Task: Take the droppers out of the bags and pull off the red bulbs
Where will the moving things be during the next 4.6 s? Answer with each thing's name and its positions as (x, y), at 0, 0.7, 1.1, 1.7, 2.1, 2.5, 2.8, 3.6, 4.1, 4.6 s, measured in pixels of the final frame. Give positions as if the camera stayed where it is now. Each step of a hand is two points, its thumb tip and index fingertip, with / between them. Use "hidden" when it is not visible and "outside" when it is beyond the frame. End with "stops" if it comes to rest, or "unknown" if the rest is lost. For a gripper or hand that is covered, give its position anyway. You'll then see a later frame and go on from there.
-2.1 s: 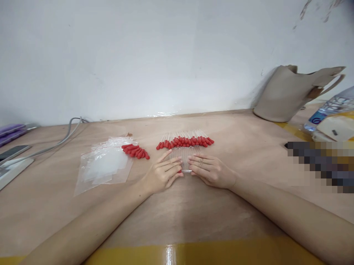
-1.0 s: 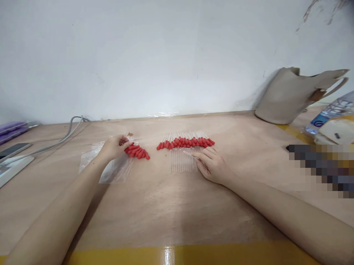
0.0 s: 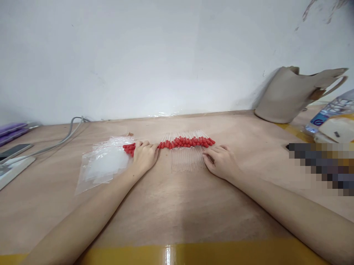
red rubber bulb: (159, 146) (159, 140) (179, 157) (184, 163) (186, 165) (187, 167) (187, 168) (187, 171) (178, 168) (130, 130)
clear glass dropper tube: hidden (164, 133) (194, 155) (192, 163) (192, 165) (190, 166) (191, 167) (192, 172) (198, 166) (211, 151)
left hand: (159, 148)/(158, 148) (157, 145)/(159, 143) (173, 160)/(176, 156) (186, 168)/(190, 157) (187, 168)/(191, 162) (189, 168)/(193, 162) (188, 169)/(192, 165) (186, 173)/(189, 171) (179, 172)/(183, 170) (131, 133)/(132, 129)
right hand: (206, 155)/(204, 156) (200, 160)/(201, 153) (202, 158)/(202, 140) (196, 165)/(193, 161) (195, 169)/(191, 157) (194, 169)/(190, 163) (194, 170)/(189, 165) (197, 175)/(195, 172) (207, 168)/(203, 165) (214, 153)/(208, 149)

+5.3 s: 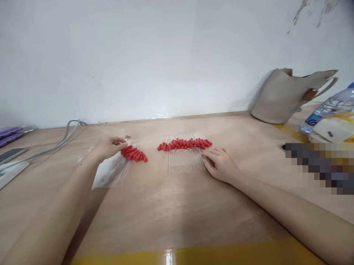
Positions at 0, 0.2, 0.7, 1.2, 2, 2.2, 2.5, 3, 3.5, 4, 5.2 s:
red rubber bulb: (159, 148) (159, 148) (159, 148) (162, 147) (173, 169) (176, 170) (176, 171) (176, 174) (142, 142) (125, 141) hidden
clear glass dropper tube: hidden hidden hidden (169, 144) (182, 169) (182, 170) (182, 170) (183, 173) (194, 154) (194, 152) (190, 159)
left hand: (128, 144)/(125, 144) (130, 139)/(128, 140) (160, 150)/(160, 148) (158, 157)/(163, 153) (175, 173)/(178, 164) (177, 172)/(179, 169) (178, 172)/(183, 169) (174, 175)/(178, 174) (139, 145)/(144, 142) (126, 142)/(122, 141) (179, 177)/(182, 159)
right hand: (206, 159)/(201, 156) (205, 160)/(201, 156) (201, 163)/(200, 156) (204, 157)/(204, 142) (188, 170)/(182, 167) (187, 171)/(182, 166) (187, 173)/(181, 168) (191, 176)/(186, 175) (199, 158)/(195, 155) (200, 155)/(198, 156) (193, 162)/(188, 159)

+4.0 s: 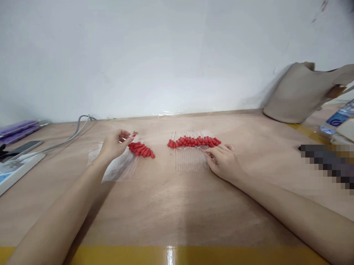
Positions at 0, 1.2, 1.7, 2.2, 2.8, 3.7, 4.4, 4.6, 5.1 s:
clear glass dropper tube: (203, 150) (198, 157) hidden hidden hidden hidden hidden hidden hidden
red rubber bulb: (170, 144) (170, 144) (170, 144) (170, 144) (168, 143) (174, 153) (180, 164) (182, 165) (183, 168)
left hand: (134, 138)/(130, 136) (187, 174)/(190, 156) (185, 172)/(184, 156) (184, 172)/(184, 155) (168, 145)/(169, 141) unknown
right hand: (209, 153)/(206, 154) (202, 160)/(196, 156) (195, 162)/(187, 158) (185, 172)/(183, 158) (203, 171)/(203, 148) (204, 167)/(204, 147) (196, 169)/(192, 160) (194, 169)/(191, 162) (192, 171)/(188, 165)

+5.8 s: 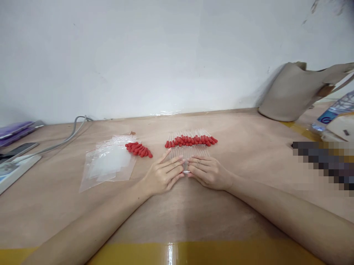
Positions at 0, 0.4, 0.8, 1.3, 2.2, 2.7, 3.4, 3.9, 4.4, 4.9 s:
red rubber bulb: (182, 172) (180, 174) (179, 176) (132, 133) (133, 143) hidden hidden hidden hidden hidden
clear glass dropper tube: (187, 172) (187, 174) (187, 175) (194, 155) (192, 149) (189, 154) hidden hidden hidden hidden
red rubber bulb: (167, 145) (167, 145) (167, 145) (167, 145) (167, 145) (167, 145) (167, 145) (166, 143) (167, 143) (167, 156)
clear glass dropper tube: hidden hidden hidden hidden hidden hidden hidden hidden (169, 134) (178, 155)
left hand: (182, 174)/(186, 170) (180, 176)/(184, 172) (178, 177)/(183, 172) (133, 136)/(136, 132) (137, 136)/(136, 135) (186, 175)/(188, 154) (179, 169)/(182, 154) (166, 139)/(163, 142) (166, 139)/(163, 142) (168, 159)/(168, 155)
right hand: (189, 176)/(187, 171) (192, 176)/(189, 171) (197, 176)/(191, 172) (201, 160)/(196, 154) (202, 158)/(194, 151) (192, 157)/(189, 157) (177, 167)/(181, 157) (196, 158)/(195, 155) (198, 159)/(195, 156) (194, 167)/(188, 149)

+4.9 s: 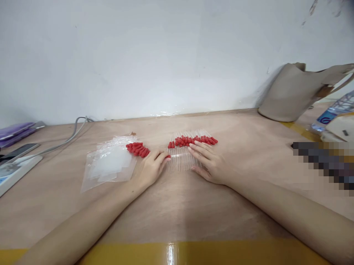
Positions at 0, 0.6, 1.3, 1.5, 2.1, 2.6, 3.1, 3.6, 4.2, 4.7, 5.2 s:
red rubber bulb: (168, 157) (180, 164) (182, 166) (182, 168) (183, 173) (181, 174) (168, 154) (141, 145) hidden hidden hidden
clear glass dropper tube: (179, 155) (186, 164) (187, 166) (187, 168) (187, 173) (187, 174) (197, 153) (197, 148) (195, 152) (191, 158) hidden
left hand: (169, 159)/(169, 156) (181, 168)/(184, 161) (185, 170)/(187, 163) (183, 170)/(187, 167) (183, 175)/(186, 171) (182, 177)/(185, 172) (166, 156)/(168, 153) (145, 146)/(144, 146) (167, 157)/(167, 150) (185, 173)/(188, 158) (178, 162)/(181, 154)
right hand: (195, 168)/(188, 150) (190, 169)/(184, 160) (191, 169)/(182, 162) (191, 171)/(183, 165) (193, 176)/(188, 170) (195, 176)/(189, 171) (205, 158)/(199, 152) (206, 157)/(198, 149) (200, 156)/(198, 156) (190, 159)/(192, 159) (190, 167)/(191, 159)

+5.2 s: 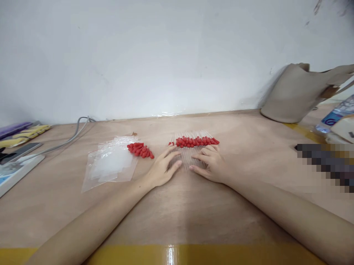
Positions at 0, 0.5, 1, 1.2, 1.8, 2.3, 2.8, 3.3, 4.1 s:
red rubber bulb: (169, 144) (170, 145) (163, 135) (168, 149) (178, 168) (182, 168) (183, 168) (185, 169) (183, 171)
clear glass dropper tube: hidden hidden (171, 126) (181, 146) (188, 166) (189, 167) (189, 168) (189, 169) (190, 171)
left hand: (179, 163)/(182, 154) (170, 142)/(166, 146) (163, 135)/(161, 136) (167, 150)/(168, 148) (180, 170)/(181, 166) (185, 171)/(186, 164) (186, 171)/(189, 165) (187, 171)/(189, 167) (185, 174)/(187, 170)
right hand: (191, 168)/(192, 160) (197, 165)/(196, 163) (201, 159)/(197, 152) (201, 158)/(201, 140) (195, 168)/(189, 161) (193, 168)/(189, 165) (192, 169)/(187, 162) (193, 172)/(188, 168) (197, 175)/(190, 170)

